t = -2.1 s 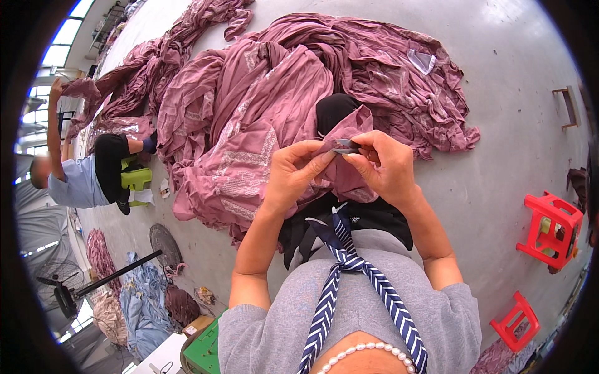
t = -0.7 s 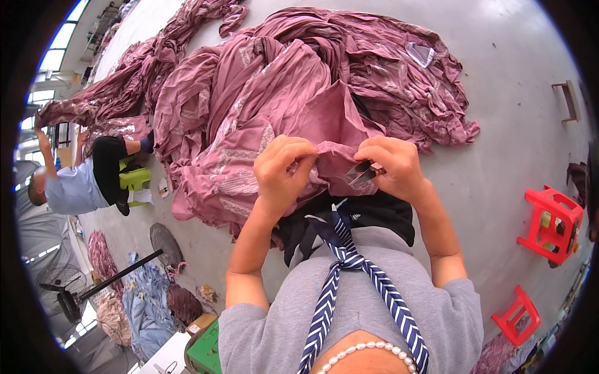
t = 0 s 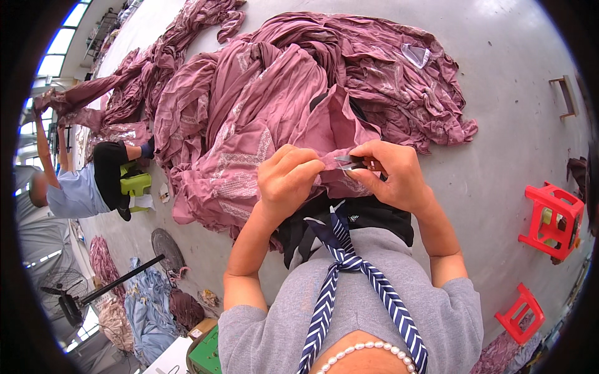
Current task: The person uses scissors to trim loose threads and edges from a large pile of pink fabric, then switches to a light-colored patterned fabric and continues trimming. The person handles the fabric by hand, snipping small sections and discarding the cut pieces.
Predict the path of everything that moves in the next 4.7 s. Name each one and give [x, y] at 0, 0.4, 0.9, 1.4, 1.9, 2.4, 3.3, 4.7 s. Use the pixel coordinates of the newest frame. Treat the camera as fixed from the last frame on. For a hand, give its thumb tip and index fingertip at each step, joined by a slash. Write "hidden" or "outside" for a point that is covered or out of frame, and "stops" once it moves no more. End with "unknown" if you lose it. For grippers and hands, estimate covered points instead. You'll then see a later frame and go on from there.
black thread snips: [352, 163] [392, 131] [378, 127] hidden hidden hidden hidden hidden
pink embroidered garment: [260, 148] [259, 149] [270, 150] [193, 111] stops
pink embroidered garment: [398, 87] [398, 87] [398, 87] [398, 87] [398, 87] [401, 89] [324, 125] [303, 146]
left hand: [319, 164]/[319, 163] [310, 169]/[311, 167] [227, 206]/[217, 207] [176, 197]/[163, 196] [254, 150]/[250, 138] [255, 154]/[255, 146] [234, 168]/[243, 157] [286, 191]/[296, 177]
right hand: [350, 175]/[357, 154] [388, 130]/[392, 121] [378, 125]/[380, 122] [416, 120]/[410, 132] [411, 121]/[421, 110] [421, 126]/[425, 129] [260, 208]/[245, 193] [384, 171]/[383, 165]

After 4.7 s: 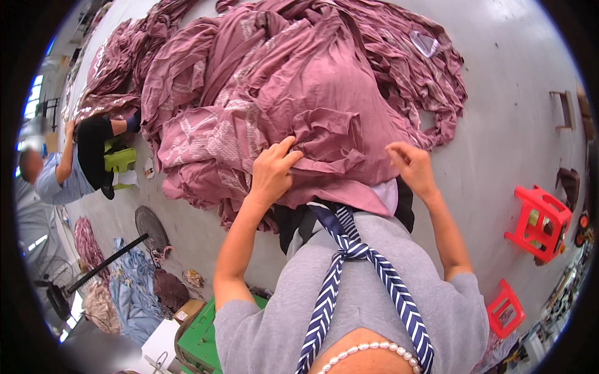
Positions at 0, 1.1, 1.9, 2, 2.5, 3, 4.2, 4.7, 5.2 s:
black thread snips: hidden [343, 156] [378, 125] [387, 112] [357, 140] [355, 142] [368, 106] [384, 99] [399, 84]
pink embroidered garment: [309, 122] [317, 112] [317, 105] [316, 105] [320, 102] [319, 102] [325, 111] [333, 100] [331, 114]
left hand: [286, 169]/[299, 154] [320, 127]/[306, 127] [327, 137]/[310, 134] [327, 137]/[311, 134] [325, 134]/[305, 118] [328, 146]/[326, 117] [325, 136]/[332, 119] [323, 157]/[338, 137] [315, 151]/[292, 142]
right hand: [390, 155]/[390, 149] [355, 147]/[352, 139] [352, 135]/[352, 149] [361, 121]/[358, 137] [356, 149]/[364, 134] [352, 151]/[364, 140] [356, 112]/[358, 120] [372, 106]/[372, 111] [387, 90]/[386, 95]

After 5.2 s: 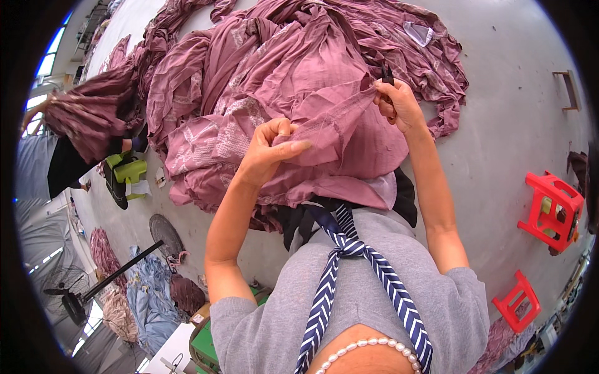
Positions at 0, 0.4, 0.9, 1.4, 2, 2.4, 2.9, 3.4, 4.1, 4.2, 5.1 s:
black thread snips: [387, 75] [381, 78] [345, 130] [340, 127] [326, 127] [340, 118] [429, 97] [354, 147] [345, 132] [347, 132] [339, 123]
pink embroidered garment: [318, 112] [320, 110] [307, 104] [304, 104] [302, 104] [301, 105] [303, 105] [301, 109] [303, 108] [302, 106] [293, 86]
left hand: [303, 150]/[281, 143] [312, 137]/[322, 135] [294, 122]/[310, 117] [296, 126]/[312, 127] [300, 127]/[315, 131] [294, 126]/[311, 129] [290, 124]/[303, 127] [295, 140]/[291, 131] [296, 132]/[281, 131] [300, 137]/[284, 135] [294, 112]/[280, 111]
right hand: [376, 83]/[376, 88] [373, 78]/[374, 79] [344, 143]/[353, 121] [337, 139]/[346, 120] [330, 140]/[339, 120] [332, 130]/[339, 108] [407, 97]/[398, 86] [351, 136]/[343, 124] [342, 143]/[353, 119] [345, 143]/[352, 122] [338, 127]/[346, 105]

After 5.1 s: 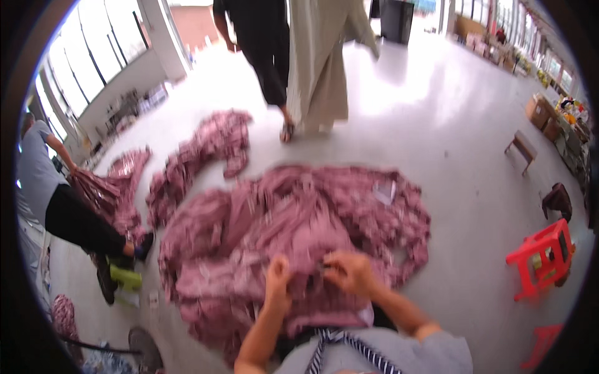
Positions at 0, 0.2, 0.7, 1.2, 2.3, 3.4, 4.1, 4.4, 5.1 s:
black thread snips: [324, 269] [326, 264] [315, 265] [310, 269] [349, 201] [329, 288] [302, 337] [319, 326] [288, 318]
pink embroidered garment: [295, 248] [298, 255] [286, 260] [287, 257] [212, 295] stops
pale green garment with blue sequins: [318, 65] [318, 65] [318, 65] [318, 65] [309, 177] [278, 271] [258, 287] [235, 296] [251, 298]
left hand: [295, 265]/[286, 263] [293, 264]/[287, 263] [290, 266]/[283, 264] [297, 271]/[288, 269] [264, 242]/[264, 227] [241, 277]/[247, 273] [269, 332]/[278, 321] [237, 332]/[241, 320] [241, 343]/[242, 336]
right hand: [323, 272]/[327, 258] [325, 272]/[330, 257] [317, 272]/[321, 257] [313, 276]/[317, 263] [335, 206]/[331, 200] [323, 301]/[323, 293] [294, 333]/[284, 321] [317, 323]/[305, 320] [271, 352]/[264, 346]

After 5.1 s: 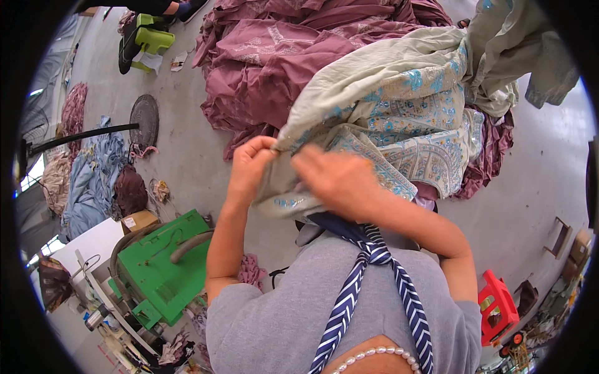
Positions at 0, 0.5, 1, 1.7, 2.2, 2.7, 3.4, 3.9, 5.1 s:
black thread snips: [383, 169] [363, 137] [388, 148] [375, 131] [381, 128] [396, 142] [361, 172] [389, 147] hidden
pale green garment with blue sequins: [388, 117] [374, 114] [385, 115] [471, 88] [478, 92] [468, 90] [423, 98] [400, 97] [385, 102]
left hand: [273, 153]/[280, 141] [266, 140]/[273, 128] [272, 141]/[269, 143] [307, 147]/[299, 140] [308, 142]/[301, 136] [295, 123]/[285, 124] [260, 44]/[262, 46] [253, 42]/[255, 42] [289, 9]/[286, 11]
right hand: [311, 189]/[307, 177] [348, 137]/[344, 117] [390, 131]/[388, 123] [383, 128]/[384, 122] [385, 124]/[387, 118] [378, 135]/[394, 122] [370, 176]/[369, 165] [371, 155]/[384, 133] [330, 212]/[323, 202]

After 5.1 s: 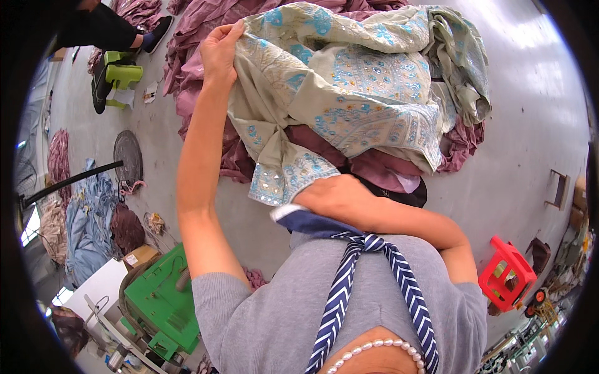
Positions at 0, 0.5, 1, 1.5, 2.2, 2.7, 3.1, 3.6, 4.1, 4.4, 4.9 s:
black thread snips: hidden [408, 150] hidden hidden hidden hidden hidden [407, 156] [412, 120] [404, 76] [362, 84]
pale green garment with blue sequins: [346, 89] [354, 87] [366, 91] [373, 108] [398, 113] [407, 111] [408, 100] [358, 103] [367, 96] [368, 74] [369, 88]
left hand: [242, 22]/[239, 25] [237, 23]/[236, 24] [243, 54]/[248, 54] [273, 85]/[279, 90] [334, 123]/[338, 105] [376, 157]/[385, 132] [402, 187]/[404, 156] [193, 65]/[203, 50] [261, 81]/[262, 72] [358, 112]/[339, 87] [299, 103]/[309, 91]
right hand: [317, 209]/[308, 200] [383, 148]/[381, 150] [359, 158]/[353, 125] [366, 149]/[365, 115] [372, 125]/[371, 94] [403, 142]/[402, 112] [409, 129]/[409, 103] [379, 158]/[381, 144] [370, 128]/[368, 114] [371, 83]/[369, 79] [350, 93]/[346, 78]

